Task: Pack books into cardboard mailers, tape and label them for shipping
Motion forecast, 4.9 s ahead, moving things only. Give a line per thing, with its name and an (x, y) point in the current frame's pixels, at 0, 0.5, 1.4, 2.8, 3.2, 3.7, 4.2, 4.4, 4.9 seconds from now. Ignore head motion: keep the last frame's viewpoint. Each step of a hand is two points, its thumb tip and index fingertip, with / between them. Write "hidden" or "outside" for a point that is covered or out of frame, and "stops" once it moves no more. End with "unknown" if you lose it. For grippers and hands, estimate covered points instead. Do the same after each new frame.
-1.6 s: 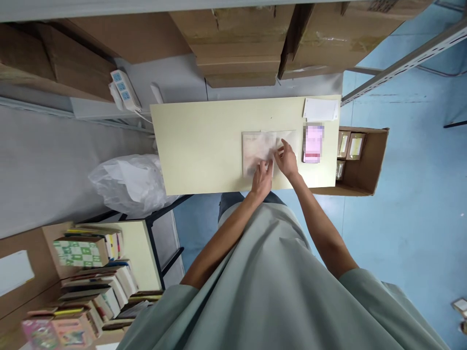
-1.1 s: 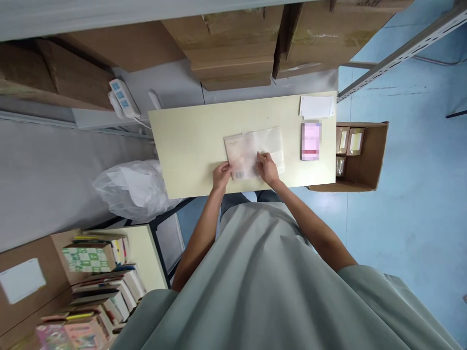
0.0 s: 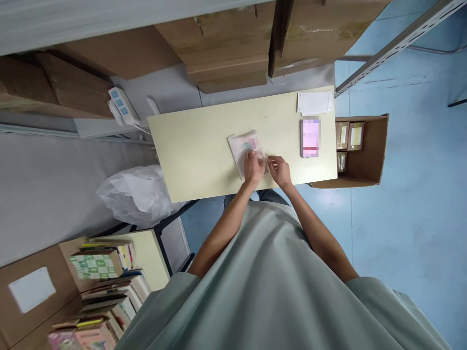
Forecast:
small pink book: (246, 154) (247, 154) (170, 146) stops
translucent white wrapping sleeve: (247, 153) (247, 154) (170, 146) stops
left hand: (260, 160)/(258, 154) (240, 173)/(237, 165) (169, 169)/(168, 159) (157, 342)/(163, 337) (179, 333)/(160, 335) outside outside outside outside/(171, 309)
right hand: (268, 159)/(265, 158) (266, 163)/(262, 158) (196, 156)/(197, 150) (161, 322)/(168, 307) outside/(162, 339) outside outside outside (261, 314)/(263, 282)

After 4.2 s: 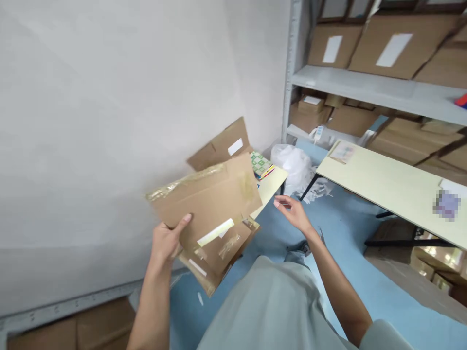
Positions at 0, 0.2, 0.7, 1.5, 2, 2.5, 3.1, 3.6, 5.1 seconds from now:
brown cardboard mailer box: (208, 204) (289, 183) (422, 176) (426, 147) (429, 134) (438, 135) (437, 151) (436, 147) (443, 139)
left hand: (191, 214)/(186, 212) (267, 189)/(257, 187) (377, 174)/(357, 175) (393, 154)/(380, 157) (390, 153)/(389, 154) (399, 137)/(394, 143) (403, 152)/(387, 153) (405, 149)/(391, 151) (405, 149)/(400, 152)
right hand: (276, 203)/(274, 199) (327, 193)/(323, 186) (437, 207)/(425, 208) (433, 180)/(431, 184) (442, 165)/(429, 165) unknown

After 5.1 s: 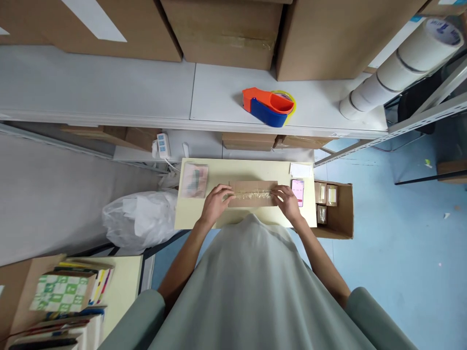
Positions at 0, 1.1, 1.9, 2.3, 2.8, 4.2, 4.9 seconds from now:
brown cardboard mailer box: (252, 193) (252, 193) (253, 193) (250, 192) (252, 193) (196, 199) (196, 199)
orange and blue tape dispenser: (269, 107) (269, 107) (269, 107) (269, 107) (269, 107) (251, 176) (254, 186)
left hand: (236, 195)/(236, 194) (233, 194)/(234, 188) (235, 193)/(235, 187) (244, 193)/(235, 186) (233, 190)/(232, 188) (207, 191)/(205, 178) (211, 203)/(206, 195)
right hand: (272, 194)/(268, 193) (272, 193)/(270, 189) (270, 190)/(270, 190) (259, 189)/(266, 189) (275, 191)/(276, 192) (244, 192)/(251, 180) (250, 201)/(251, 193)

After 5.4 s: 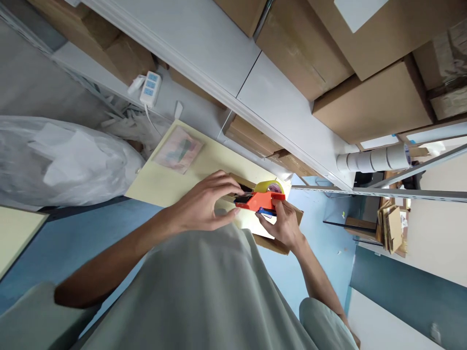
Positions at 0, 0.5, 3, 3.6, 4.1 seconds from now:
brown cardboard mailer box: (242, 186) (244, 193) hidden (243, 199) (244, 198)
orange and blue tape dispenser: (262, 199) (251, 216) (257, 203) (261, 204) (257, 202)
left hand: (240, 206)/(247, 198) (239, 201)/(233, 204) unknown
right hand: (258, 213)/(265, 202) (248, 224)/(259, 220) (252, 207)/(268, 210) (259, 206)/(266, 205) (258, 204)/(261, 203)

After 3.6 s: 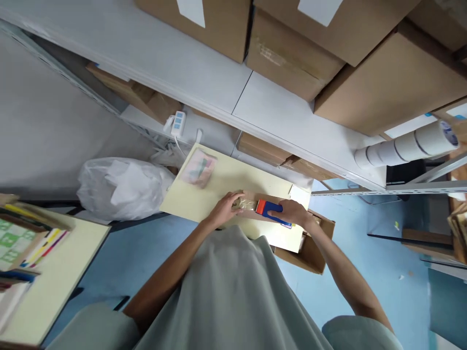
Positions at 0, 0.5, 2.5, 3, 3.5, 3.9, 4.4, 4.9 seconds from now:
brown cardboard mailer box: (252, 206) (252, 205) (239, 202) (246, 186) (239, 195) stops
orange and blue tape dispenser: (273, 211) (270, 209) (268, 211) (280, 200) (263, 211) (282, 187) (297, 130) (299, 130)
left hand: (241, 210)/(244, 197) (242, 200)/(240, 202) (214, 194)/(213, 194) (217, 191)/(219, 187) (209, 204)/(214, 198) (243, 181)/(250, 174) (270, 156)/(279, 150) (226, 177)/(221, 173)
right hand: (269, 213)/(278, 212) (268, 211)/(273, 210) (265, 214)/(271, 218) (279, 199)/(273, 204) (261, 211)/(260, 217) (276, 191)/(281, 193) (293, 132)/(302, 123) (261, 186)/(264, 186)

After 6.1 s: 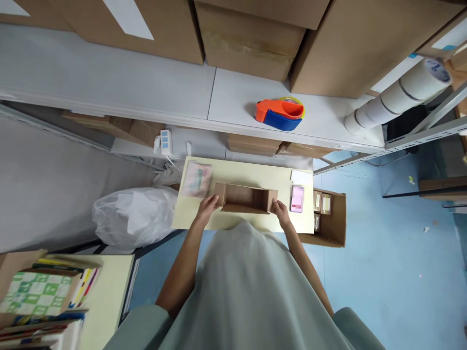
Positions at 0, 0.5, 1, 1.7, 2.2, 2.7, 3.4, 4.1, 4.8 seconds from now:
small pink book: (197, 180) hidden hidden (211, 184) (251, 192) (276, 177) (242, 197) (247, 196) (247, 196)
translucent white wrapping sleeve: (197, 180) hidden hidden (207, 184) (251, 194) (276, 176) (242, 197) (247, 196) (247, 196)
brown cardboard mailer box: (246, 199) (247, 188) (247, 188) (247, 188) (247, 188) (244, 189) (249, 201) (247, 200) (248, 197)
right hand: (276, 198)/(275, 208) (282, 198)/(283, 199) (289, 215)/(289, 216) (248, 193)/(251, 185) (263, 201)/(259, 180) (283, 184)/(282, 183) (254, 200)/(248, 199) (263, 200)/(260, 196) (264, 186)/(266, 186)

